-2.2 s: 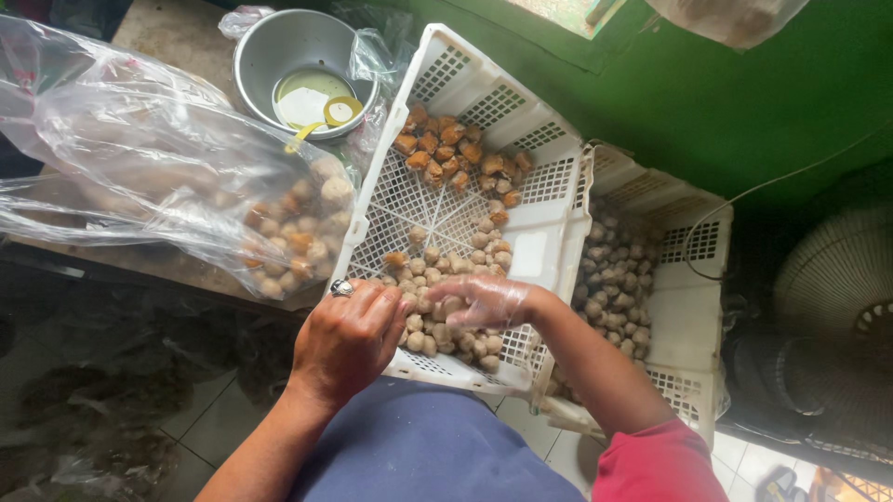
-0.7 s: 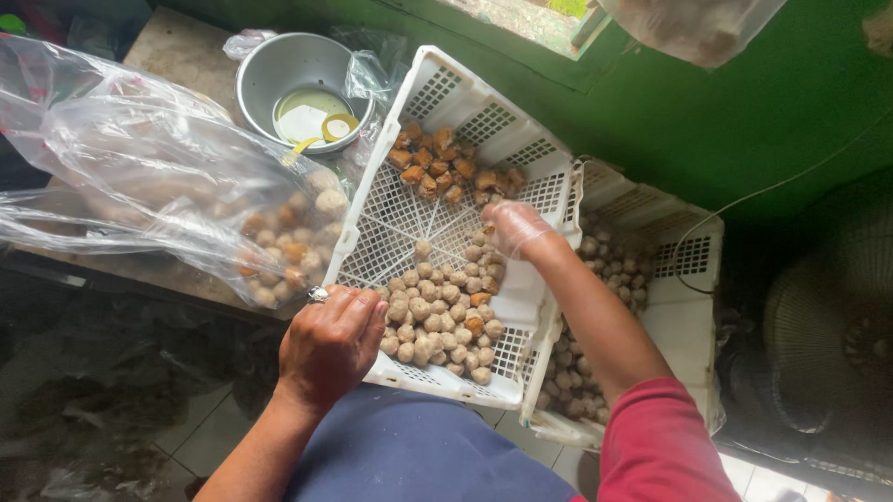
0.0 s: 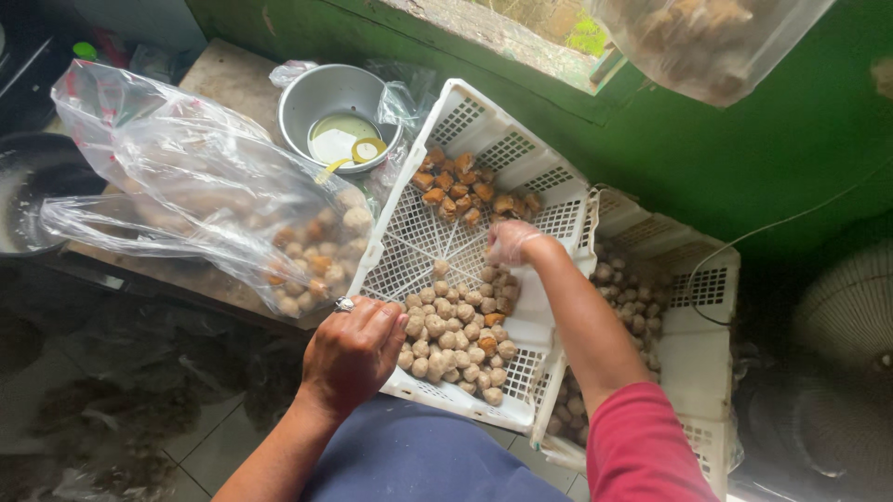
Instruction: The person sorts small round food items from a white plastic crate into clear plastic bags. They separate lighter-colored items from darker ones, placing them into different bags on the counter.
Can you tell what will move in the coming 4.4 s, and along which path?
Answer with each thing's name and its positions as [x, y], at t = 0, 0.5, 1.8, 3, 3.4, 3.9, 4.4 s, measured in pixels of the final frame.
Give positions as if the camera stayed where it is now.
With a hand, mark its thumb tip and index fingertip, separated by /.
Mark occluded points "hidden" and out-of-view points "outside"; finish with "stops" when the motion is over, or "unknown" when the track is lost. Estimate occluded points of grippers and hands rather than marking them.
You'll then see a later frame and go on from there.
right hand: [489, 252]/[491, 243] [511, 272]/[506, 258] [497, 321]/[485, 315] [500, 241]/[512, 223] [492, 245]/[510, 220] [479, 241]/[504, 202] [495, 249]/[492, 230]

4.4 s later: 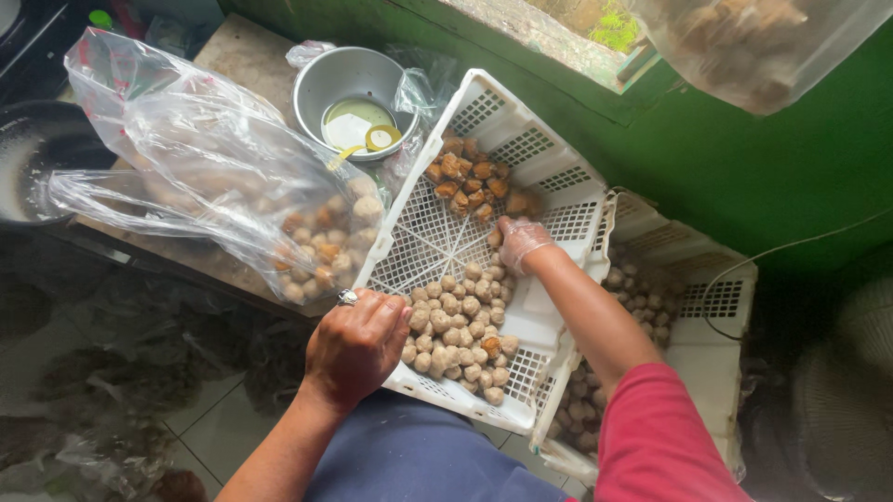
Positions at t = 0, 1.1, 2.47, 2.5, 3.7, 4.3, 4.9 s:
orange and beige fried food piece: [491, 344] [491, 344] [491, 344] [491, 344] [481, 348] [494, 237] [496, 237]
right hand: [505, 246]/[504, 226] [488, 206]/[500, 177] [517, 277]/[514, 263] [511, 296]/[509, 283] [491, 368]/[485, 350] [508, 259]/[492, 251] [505, 224]/[513, 210]

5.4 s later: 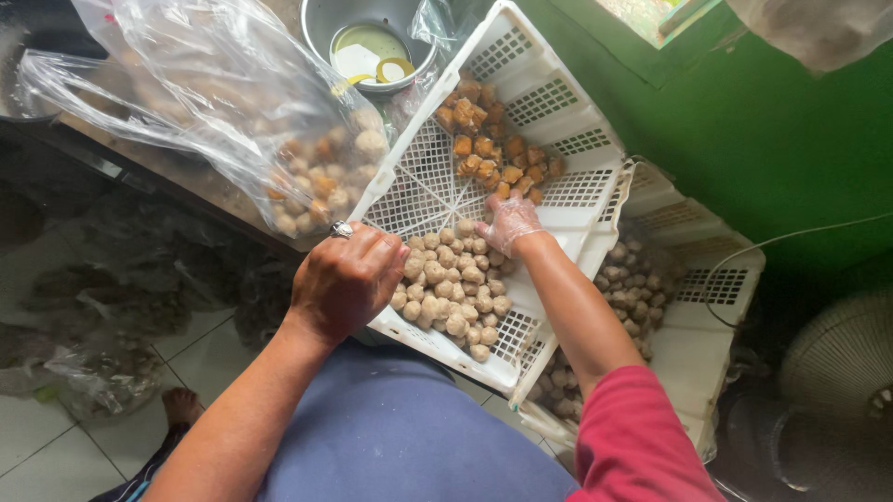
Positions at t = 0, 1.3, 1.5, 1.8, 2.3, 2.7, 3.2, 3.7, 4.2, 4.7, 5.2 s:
white plastic crate with light balls and orange pieces: [486, 204] [495, 205] [491, 211] [492, 203] [484, 211] [488, 219] [469, 209] [488, 211] [494, 210] [513, 220] [498, 210]
left hand: [403, 253]/[392, 250] [396, 255]/[392, 248] [399, 254]/[394, 246] [387, 245]/[384, 243] [401, 247]/[387, 250] [403, 248]/[387, 253] [401, 260]/[397, 257] [249, 207]/[227, 180] [243, 210]/[221, 182] [385, 241]/[384, 195] [413, 265]/[405, 251]
right hand: [473, 225]/[489, 205] [378, 280]/[383, 283] [414, 289]/[405, 270] [379, 290]/[372, 277] [381, 283]/[382, 274] [495, 166]/[498, 143] [452, 320]/[454, 291] [497, 326]/[504, 314] [506, 330]/[512, 320] [502, 327]/[509, 320] [463, 264]/[472, 239]

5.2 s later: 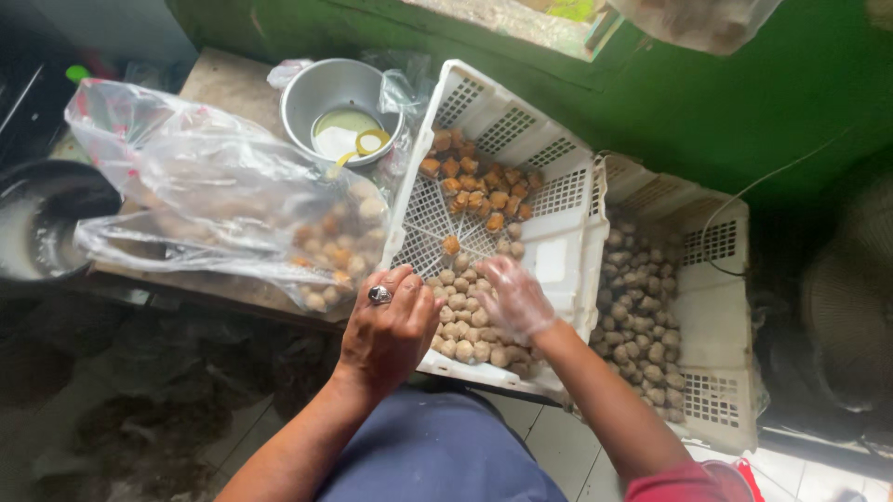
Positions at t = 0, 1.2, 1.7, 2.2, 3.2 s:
white plastic crate with light balls and orange pieces: [495, 234] [468, 236] [468, 235] [484, 233] [485, 236]
left hand: [435, 304]/[425, 294] [452, 329]/[425, 334] [448, 327]/[423, 324] [462, 328]/[449, 326] [427, 385]/[443, 357]
right hand: [475, 291]/[477, 265] [520, 252]/[522, 238] [521, 249]/[525, 233] [530, 238]/[532, 222] [530, 343]/[528, 339]

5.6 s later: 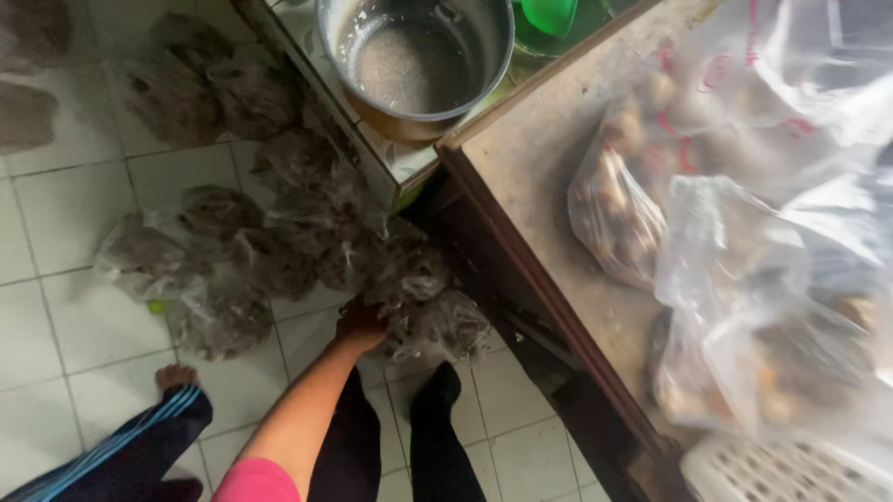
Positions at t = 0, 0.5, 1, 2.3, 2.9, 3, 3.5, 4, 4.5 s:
empty clear plastic bag with red print: [426, 323] [421, 295] [463, 364] outside outside outside outside outside outside
left hand: [397, 315]/[388, 296] [414, 227]/[414, 221] [409, 384]/[411, 330] outside outside outside outside outside outside

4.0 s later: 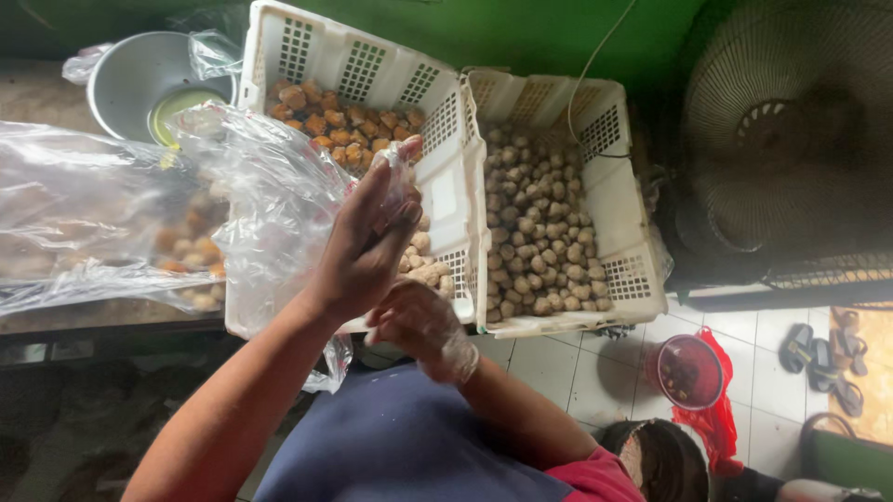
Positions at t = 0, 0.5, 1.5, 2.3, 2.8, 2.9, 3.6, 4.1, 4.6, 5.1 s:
empty clear plastic bag with red print: [279, 216] [303, 236] [317, 168] [337, 227] [353, 194] [349, 187] [334, 207] stops
left hand: [419, 210]/[415, 149] [442, 300]/[453, 244] [285, 262]/[214, 215] [333, 272]/[318, 264] [303, 220]/[305, 219] [303, 221]/[304, 220] [312, 227]/[309, 232] [315, 240]/[308, 242] [316, 248]/[310, 249] [288, 221]/[277, 191]
right hand: [394, 320]/[383, 296] [421, 258]/[419, 224] [390, 231]/[381, 154] [379, 221]/[377, 183] [413, 177]/[413, 163] [406, 190]/[410, 172] [396, 218]/[395, 191] [393, 228]/[390, 207] [386, 231]/[381, 210] [403, 207]/[405, 184]

